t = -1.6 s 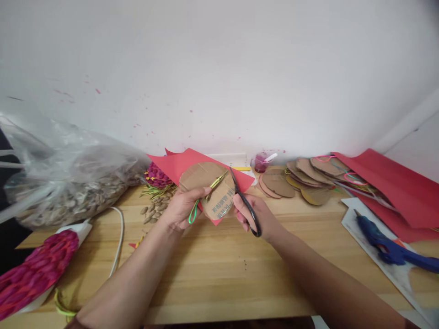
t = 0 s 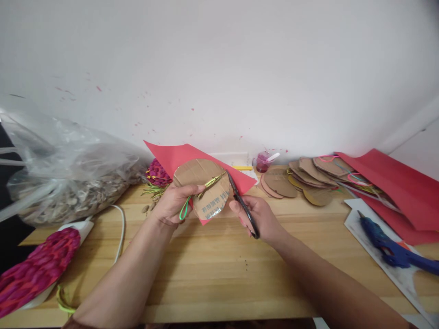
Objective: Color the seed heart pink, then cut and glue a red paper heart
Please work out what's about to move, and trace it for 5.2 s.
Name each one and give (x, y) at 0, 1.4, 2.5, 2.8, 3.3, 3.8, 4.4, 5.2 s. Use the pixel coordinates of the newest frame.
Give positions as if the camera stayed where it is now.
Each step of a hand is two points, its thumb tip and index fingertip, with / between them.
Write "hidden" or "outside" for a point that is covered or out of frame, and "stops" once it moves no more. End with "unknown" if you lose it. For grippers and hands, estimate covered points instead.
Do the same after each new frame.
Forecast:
black-handled scissors: (241, 204) (239, 210) (245, 208) (245, 207) (245, 208) (248, 207) (250, 206) (253, 208)
red-backed cardboard disc with cords: (203, 186) (201, 190) (207, 195) (207, 195) (207, 196) (208, 197) (211, 202) (214, 206)
red paper sheet with curved cutouts: (192, 157) (198, 158) (217, 163) (217, 163) (218, 164) (219, 163) (221, 167) (224, 171)
left hand: (208, 187)/(204, 169) (206, 191)/(204, 178) (210, 197)/(212, 176) (209, 197)/(212, 180) (208, 197)/(212, 181) (209, 199)/(213, 184) (213, 204)/(215, 192) (215, 210)/(220, 199)
right hand: (228, 201)/(244, 215) (239, 194)/(231, 221) (234, 202)/(244, 214) (233, 201)/(243, 214) (232, 204)/(249, 213) (232, 210)/(252, 212) (235, 209)/(254, 211) (236, 212)/(256, 211)

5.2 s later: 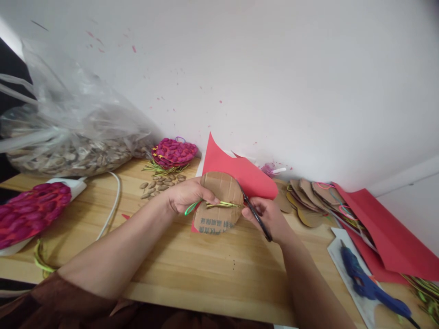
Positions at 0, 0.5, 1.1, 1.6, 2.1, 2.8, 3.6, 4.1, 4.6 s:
black-handled scissors: (254, 213) (256, 214) (256, 216) (254, 218) (264, 225) (266, 225) (263, 222) (264, 217) (261, 214)
red-backed cardboard disc with cords: (219, 201) (219, 202) (220, 208) (218, 216) (221, 223) (221, 229) (220, 234) (220, 237) (217, 239)
red paper sheet with curved cutouts: (238, 170) (243, 173) (244, 177) (240, 183) (250, 192) (244, 193) (245, 196) (244, 200) (233, 206)
left hand: (220, 205)/(226, 196) (220, 206)/(224, 196) (219, 213)/(226, 203) (219, 221)/(234, 208) (221, 228)/(234, 218) (225, 237)/(241, 224) (225, 245)/(241, 233) (223, 244)/(237, 237) (221, 246)/(246, 232)
right hand: (237, 212)/(255, 216) (240, 214)/(260, 217) (239, 217)/(259, 218) (239, 219)/(261, 218) (247, 226)/(272, 224) (251, 231)/(280, 223) (247, 228)/(275, 219) (250, 222)/(276, 215) (255, 221)/(279, 213)

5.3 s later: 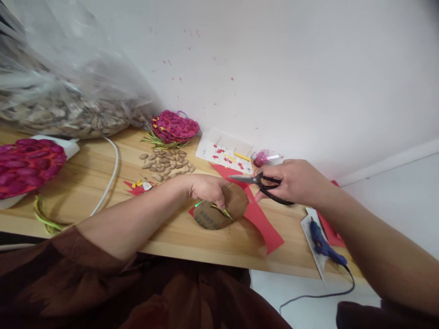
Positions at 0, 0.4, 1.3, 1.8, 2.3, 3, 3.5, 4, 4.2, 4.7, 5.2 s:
black-handled scissors: (265, 186) (277, 191) (268, 207) (279, 208) (281, 212) stops
red-backed cardboard disc with cords: (222, 204) (231, 198) (226, 170) (226, 171) (227, 167) (223, 164) (220, 160) (223, 164) (224, 166) (221, 163) (222, 162)
red paper sheet with curved cutouts: (254, 210) (254, 210) (254, 210) (254, 210) (251, 207) (259, 219) (309, 222) (415, 192) (366, 200) (374, 163) (321, 184)
left hand: (225, 213)/(239, 210) (234, 202)/(252, 188) (230, 172)/(236, 156) (234, 175)/(237, 155) (235, 170)/(235, 149) (228, 168)/(230, 152) (226, 163)/(230, 145) (230, 168)/(232, 150) (232, 169)/(232, 150) (233, 165)/(231, 142) (233, 166)/(230, 143)
right hand: (255, 192)/(275, 187) (264, 196)/(277, 200) (266, 210)/(269, 215) (278, 210)/(279, 212) (253, 218)/(262, 215) (257, 270)/(248, 250) (354, 217)/(349, 219) outside (415, 187)/(413, 175) (425, 169)/(429, 159) (320, 200)/(315, 191)

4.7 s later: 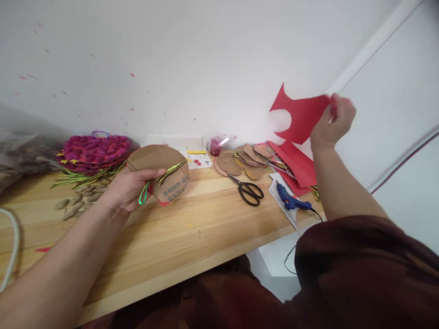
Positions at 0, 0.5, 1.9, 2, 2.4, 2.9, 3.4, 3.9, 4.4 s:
red-backed cardboard disc with cords: (159, 172) (159, 171) (130, 145) (134, 146) (138, 146) (144, 152) (136, 150) (119, 146) (121, 146)
red paper sheet with curved cutouts: (302, 114) (272, 149) (270, 154) stops
left hand: (171, 169)/(163, 144) (171, 170)/(163, 146) (135, 150)/(128, 129) (139, 150)/(129, 131) (140, 146)/(126, 123) (149, 154)/(137, 130) (140, 151)/(128, 137) (124, 145)/(111, 133) (125, 145)/(113, 135)
right hand: (334, 105)/(334, 96) (277, 162)/(272, 157) (160, 207)/(175, 182) (188, 188)/(194, 173) (196, 248)/(192, 221) (187, 225)/(186, 220) (188, 203)/(188, 204) (178, 159)/(178, 161) (177, 163)/(176, 161)

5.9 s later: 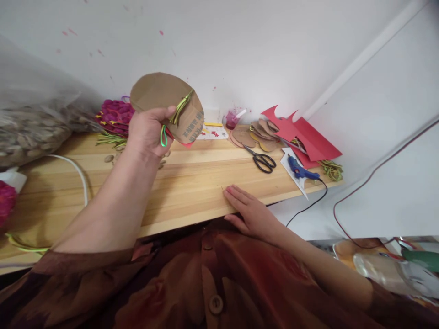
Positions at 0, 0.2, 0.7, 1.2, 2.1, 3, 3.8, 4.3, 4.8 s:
red-backed cardboard disc with cords: (168, 107) (171, 110) (169, 126) stops
left hand: (176, 108)/(161, 98) (179, 112)/(162, 97) (179, 128)/(162, 115) (173, 126)/(162, 115) (172, 127)/(164, 116) stops
right hand: (226, 217)/(222, 193) (237, 206)/(231, 198) (232, 187)/(233, 187) (231, 188)/(232, 189) (226, 192)/(229, 190) (235, 195)/(236, 192) (235, 187)/(236, 188) (238, 180)/(240, 182) (242, 176)/(243, 177)

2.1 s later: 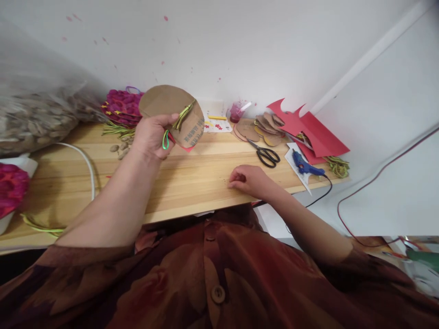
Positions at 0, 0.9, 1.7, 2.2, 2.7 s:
right hand: (229, 185)/(232, 183) (238, 188)/(239, 185) (238, 180)/(239, 181) (241, 174)/(243, 175) (245, 169)/(247, 171)

